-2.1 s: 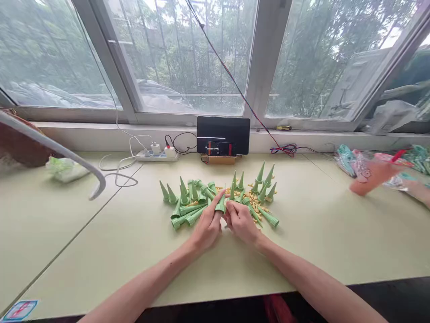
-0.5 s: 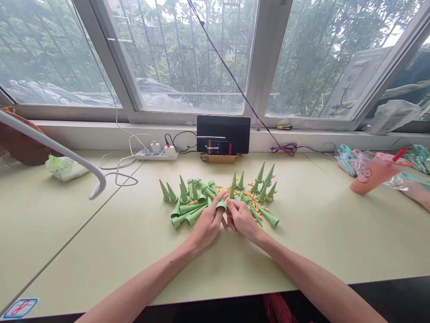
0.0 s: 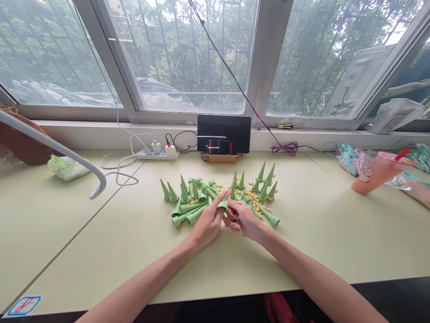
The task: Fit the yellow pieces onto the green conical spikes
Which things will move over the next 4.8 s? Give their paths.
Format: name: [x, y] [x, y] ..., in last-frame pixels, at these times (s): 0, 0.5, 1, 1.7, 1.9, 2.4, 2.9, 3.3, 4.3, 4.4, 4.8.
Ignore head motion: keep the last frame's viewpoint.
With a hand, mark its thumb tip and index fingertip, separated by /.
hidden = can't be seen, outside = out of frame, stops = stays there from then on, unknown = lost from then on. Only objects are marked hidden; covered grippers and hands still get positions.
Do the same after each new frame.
left hand: [222, 211]/[228, 191] [222, 208]/[225, 188] [219, 214]/[229, 191] [220, 211]/[226, 191] [220, 209]/[225, 193] [219, 209]/[225, 202] [222, 199]/[224, 189] [225, 199]/[227, 191] [225, 212]/[226, 190] stops

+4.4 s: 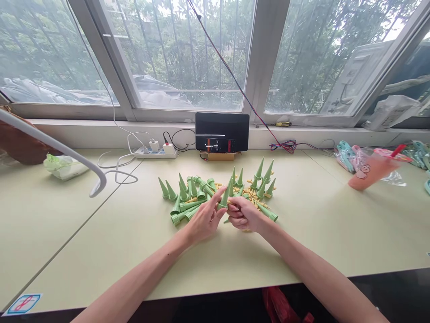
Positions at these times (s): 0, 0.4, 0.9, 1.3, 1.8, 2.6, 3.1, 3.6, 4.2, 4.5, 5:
left hand: [224, 209]/[225, 187] [224, 207]/[224, 187] [225, 201]/[224, 189] [225, 201]/[225, 188] [226, 206]/[226, 187] [225, 203]/[231, 189] [226, 199]/[231, 201] [226, 197]/[225, 208] [228, 201]/[231, 196] [226, 198]/[227, 206] [227, 198]/[225, 205]
right hand: [227, 200]/[237, 208] [226, 196]/[236, 209] [228, 195]/[233, 210] [228, 196]/[233, 209] [226, 193]/[238, 206] [224, 195]/[236, 209] [226, 195]/[231, 212] [226, 200]/[229, 212] [224, 195]/[232, 210] [227, 196]/[228, 213] [224, 201]/[229, 212]

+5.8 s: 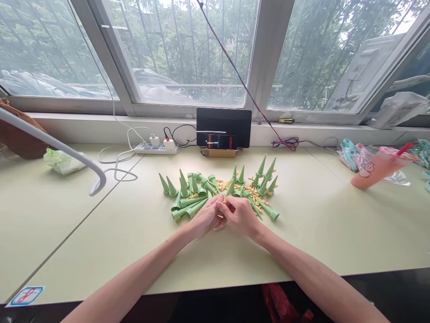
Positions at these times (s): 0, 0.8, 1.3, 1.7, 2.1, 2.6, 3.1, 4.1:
green conical spike: [229, 189] [225, 189] [224, 186] [218, 190] [217, 198] [217, 206] [217, 214] [217, 214]
left hand: [227, 193]/[228, 206] [226, 195]/[221, 206] [224, 192]/[223, 203] [221, 195]/[221, 193] [221, 201]/[222, 197] [218, 204]/[222, 207] [213, 194]/[221, 194] [214, 194]/[222, 194]
right hand: [219, 203]/[232, 213] [220, 204]/[233, 217] [221, 201]/[231, 216] [228, 193]/[239, 206] [229, 192]/[239, 205] [228, 194]/[236, 206] [229, 198]/[225, 200] [229, 201]/[225, 204]

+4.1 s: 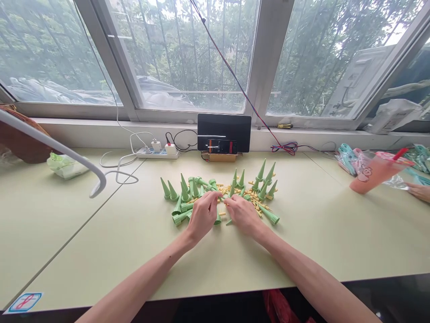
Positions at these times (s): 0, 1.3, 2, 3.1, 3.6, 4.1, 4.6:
green conical spike: [218, 217] [218, 217] [218, 217] hidden hidden [228, 205] [228, 203]
small yellow piece: [224, 200] [226, 195] [229, 194] [229, 193] [230, 194] [234, 190] [236, 189]
left hand: [215, 198]/[223, 199] [222, 199]/[225, 203] [220, 200]/[219, 207] [225, 210]/[219, 218] [230, 210]/[223, 224] [232, 208]/[231, 204] [228, 214]/[231, 198]
right hand: [230, 205]/[226, 208] [229, 195]/[229, 202] [230, 195]/[230, 197] [231, 196]/[230, 197] [231, 196]/[230, 197] [235, 192]/[234, 194] [237, 190]/[237, 193]

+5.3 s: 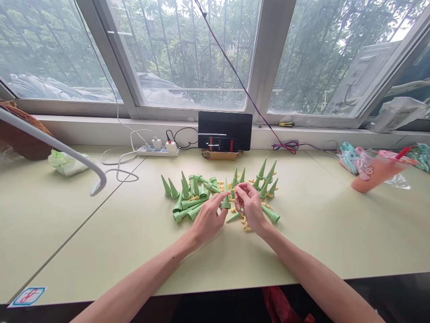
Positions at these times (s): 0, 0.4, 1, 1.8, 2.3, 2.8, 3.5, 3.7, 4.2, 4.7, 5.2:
left hand: [223, 209]/[232, 195] [221, 204]/[226, 190] [220, 199]/[223, 188] [221, 200]/[224, 188] [220, 199]/[222, 187] [221, 199]/[223, 188] [219, 201]/[224, 188] [219, 201]/[225, 188] [220, 202]/[226, 189] [221, 205]/[231, 191] [221, 203]/[227, 189]
right hand: [237, 188]/[237, 191] [237, 188]/[238, 192] [234, 189]/[235, 193] [230, 192]/[232, 195] [229, 193]/[230, 194] [230, 192]/[231, 194] [231, 191]/[231, 197] [231, 191]/[231, 198] [231, 190]/[234, 203] [234, 188]/[237, 210] [231, 191]/[230, 195]

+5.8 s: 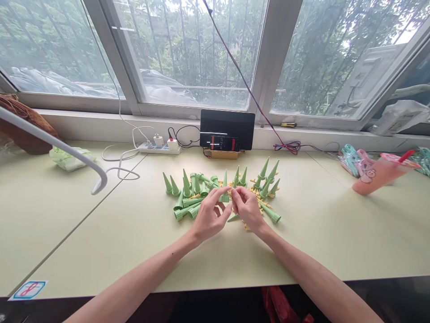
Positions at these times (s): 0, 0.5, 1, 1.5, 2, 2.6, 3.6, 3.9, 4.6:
right hand: [232, 190]/[232, 199] [233, 189]/[235, 207] [230, 191]/[231, 194] [231, 192]/[232, 201] [229, 193]/[230, 200] [229, 193]/[231, 203] [228, 194]/[230, 200] [229, 193]/[232, 202] [229, 191]/[234, 206]

